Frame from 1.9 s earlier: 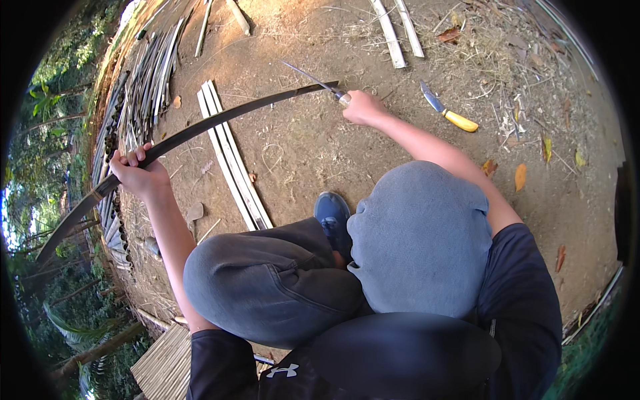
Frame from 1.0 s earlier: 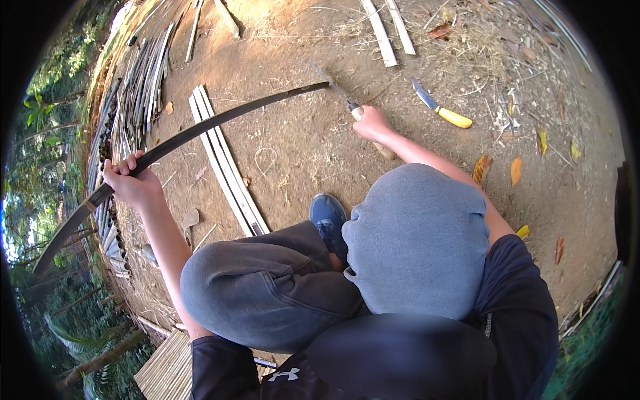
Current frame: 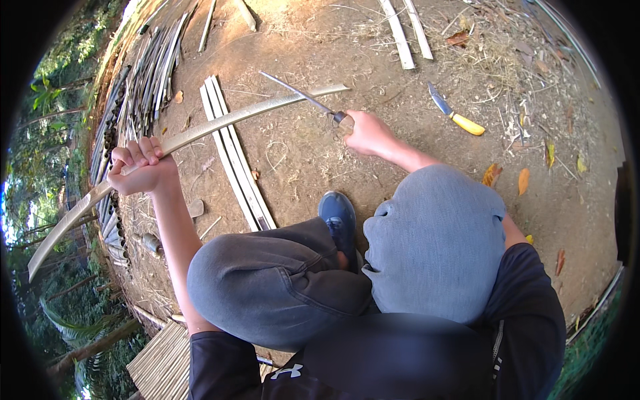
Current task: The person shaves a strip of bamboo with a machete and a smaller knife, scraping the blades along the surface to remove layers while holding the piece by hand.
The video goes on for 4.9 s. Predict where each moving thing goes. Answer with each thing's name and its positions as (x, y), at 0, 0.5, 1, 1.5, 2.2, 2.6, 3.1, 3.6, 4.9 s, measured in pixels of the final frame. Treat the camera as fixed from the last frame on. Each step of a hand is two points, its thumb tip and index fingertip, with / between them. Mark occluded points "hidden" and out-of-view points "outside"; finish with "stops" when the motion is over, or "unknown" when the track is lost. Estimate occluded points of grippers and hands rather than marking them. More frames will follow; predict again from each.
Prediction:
bamboo strip with dark outer skin: (186, 137) (192, 135) (193, 134) (187, 140) (133, 149) (111, 171) (106, 169) (122, 174) (132, 183)
machete with wooden handle: (324, 108) (323, 111) (328, 112) (350, 107) (318, 68) (303, 94) (309, 86) (307, 87) (365, 118)
left hand: (118, 159)/(130, 165) (119, 159)/(129, 166) (117, 159)/(129, 165) (119, 160)/(130, 166) (112, 137)/(118, 130) (87, 192)/(100, 166) (76, 179)/(88, 162) (84, 187)/(97, 165) (73, 220)/(91, 213)
right hand: (349, 135)/(348, 128) (348, 136)/(346, 127) (354, 139)/(354, 134) (370, 137)/(369, 130) (354, 85)/(357, 83) (328, 115)/(337, 110) (326, 115)/(333, 113) (320, 115)/(327, 115) (378, 138)/(380, 138)

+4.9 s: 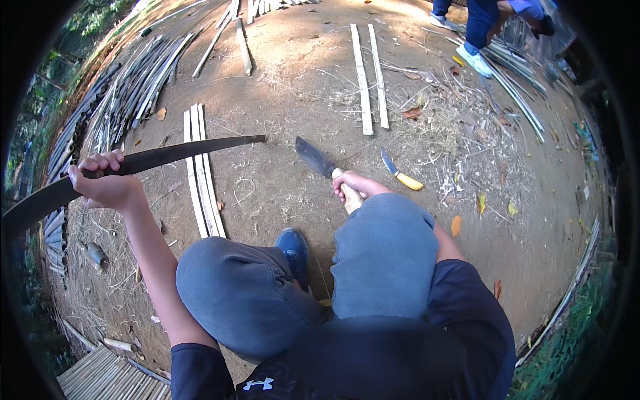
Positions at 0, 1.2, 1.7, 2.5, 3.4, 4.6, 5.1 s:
bamboo strip with dark outer skin: (145, 160) (118, 166) (123, 142) (121, 141) (138, 144) (162, 142) (175, 141)
machete with wooden handle: (326, 168) (326, 125) (319, 84) (297, 123) (294, 125) (273, 128) (285, 130)
left hand: (74, 167)/(94, 170) (65, 193)/(89, 177) (101, 133)/(132, 131) (110, 129)/(140, 128) (118, 123)/(135, 136) (114, 133)/(126, 146) (112, 136)/(121, 149)
right hand: (335, 186)/(336, 186) (331, 140)/(334, 140) (331, 105)/(334, 105) (311, 150)/(312, 148) (308, 152)/(311, 149) (293, 155)/(301, 153) (303, 157)/(311, 156)

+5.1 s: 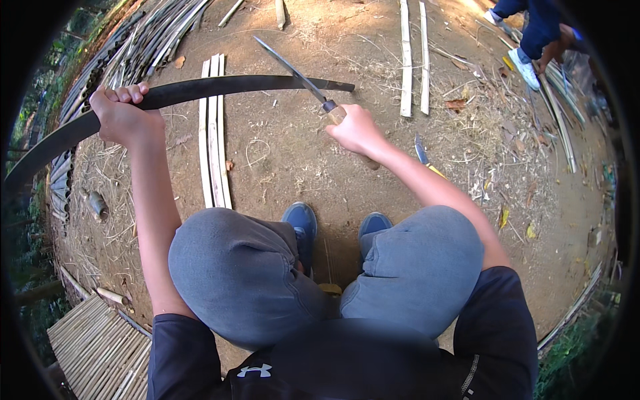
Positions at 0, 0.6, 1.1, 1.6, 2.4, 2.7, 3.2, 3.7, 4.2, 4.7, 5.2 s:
bamboo strip with dark outer skin: (180, 92) (181, 95) (195, 96) (196, 93) (198, 94) (198, 94) (199, 94) (204, 92) (202, 92) (198, 92) (155, 92)
machete with wooden handle: (317, 94) (335, 99) (296, 100) (298, 100) (327, 105) (337, 110) (337, 101) (350, 102) (358, 104) (368, 110) (312, 80)
left hand: (104, 85)/(113, 100) (105, 90)/(113, 104) (102, 102)/(109, 115) (100, 98)/(108, 113) (100, 98)/(108, 113) (97, 97)/(104, 114) (99, 100)/(106, 115) (100, 96)/(105, 113) (99, 95)/(106, 110) (102, 93)/(111, 108) (118, 69)/(129, 95)
right hand: (332, 129)/(342, 129) (345, 132)/(353, 133) (320, 133)/(327, 133) (326, 130)/(328, 132) (345, 134)/(345, 134) (348, 140)/(351, 142) (349, 127)/(350, 130) (361, 129)/(361, 129) (365, 129)/(367, 128) (371, 130)/(371, 133) (341, 107)/(350, 107)

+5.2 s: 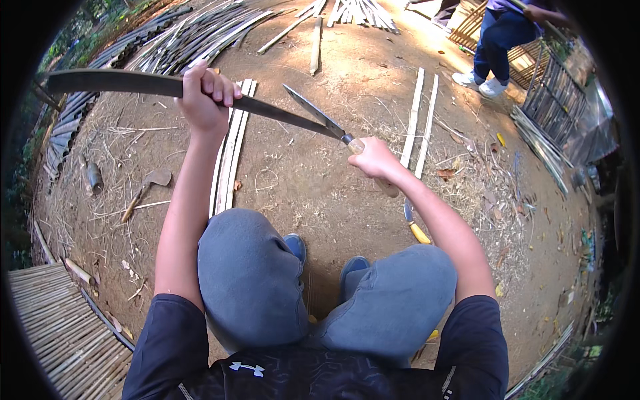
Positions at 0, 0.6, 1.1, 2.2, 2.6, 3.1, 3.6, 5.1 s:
bamboo strip with dark outer skin: (225, 98) (223, 108) (235, 106) (224, 107) (219, 104) (240, 109) (237, 109) (245, 109)
machete with wooden handle: (336, 130) (367, 162) (369, 161) (337, 150) (330, 141) (289, 136) (315, 138) (342, 159)
left hand: (201, 61)/(202, 89) (173, 75)/(170, 100) (173, 72)/(166, 96) (159, 76)/(170, 91) (172, 71)/(176, 95) (176, 70)/(178, 96) (171, 68)/(172, 96) (172, 71)/(173, 94)
right hand: (353, 158)/(361, 159) (368, 182)/(371, 184) (370, 183)/(371, 183) (344, 178)/(349, 177) (337, 172)/(343, 171) (310, 176)/(313, 171) (326, 178)/(326, 174) (348, 188)/(349, 184)

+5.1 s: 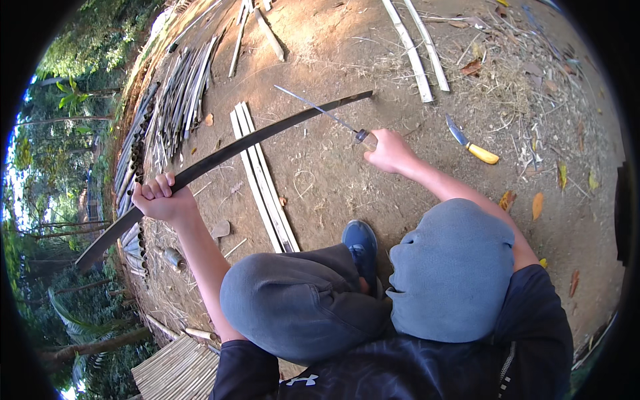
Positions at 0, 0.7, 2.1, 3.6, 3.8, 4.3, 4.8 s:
bamboo strip with dark outer skin: (215, 159) (149, 150) (146, 160) (164, 180) (166, 183) (173, 178) (177, 179)
machete with wooden handle: (350, 128) (307, 81) (253, 120) (202, 182) (207, 174) (223, 171) (231, 177)
left hand: (137, 185)/(151, 199) (105, 142)/(129, 135) (63, 178)/(82, 188) (69, 227)/(91, 235) (70, 233)/(92, 239) (72, 234)/(96, 244) (78, 235)/(100, 244)
right hand: (373, 153)/(374, 148) (333, 104)/(341, 104) (295, 156)/(305, 148) (257, 214)/(262, 196) (260, 216)/(266, 203) (281, 202)/(287, 190) (289, 205)/(294, 192)

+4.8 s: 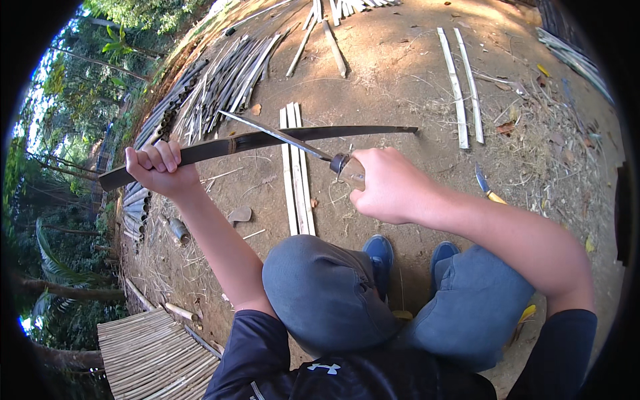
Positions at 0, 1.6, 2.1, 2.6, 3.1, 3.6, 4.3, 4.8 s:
bamboo strip with dark outer skin: (258, 140) (272, 142) (275, 143) (267, 128) (278, 123) (264, 134) stops
machete with wooden handle: (320, 154) (343, 141) (363, 138) (351, 128) (359, 127) (365, 131) (372, 130) (383, 132)
left hand: (128, 153)/(150, 172) (132, 155)/(148, 176) (132, 155)/(147, 176) (152, 138)/(181, 129) (220, 105)/(237, 123) (215, 118)/(232, 135) (222, 115)/(240, 127) (221, 117)/(238, 129)
right hand: (367, 191)/(369, 183) (382, 168)/(380, 164) (391, 168)/(392, 166) (382, 159)/(384, 153) (386, 157)/(392, 153) (385, 162)/(394, 160) (390, 160)/(398, 157) (401, 163)/(403, 155)

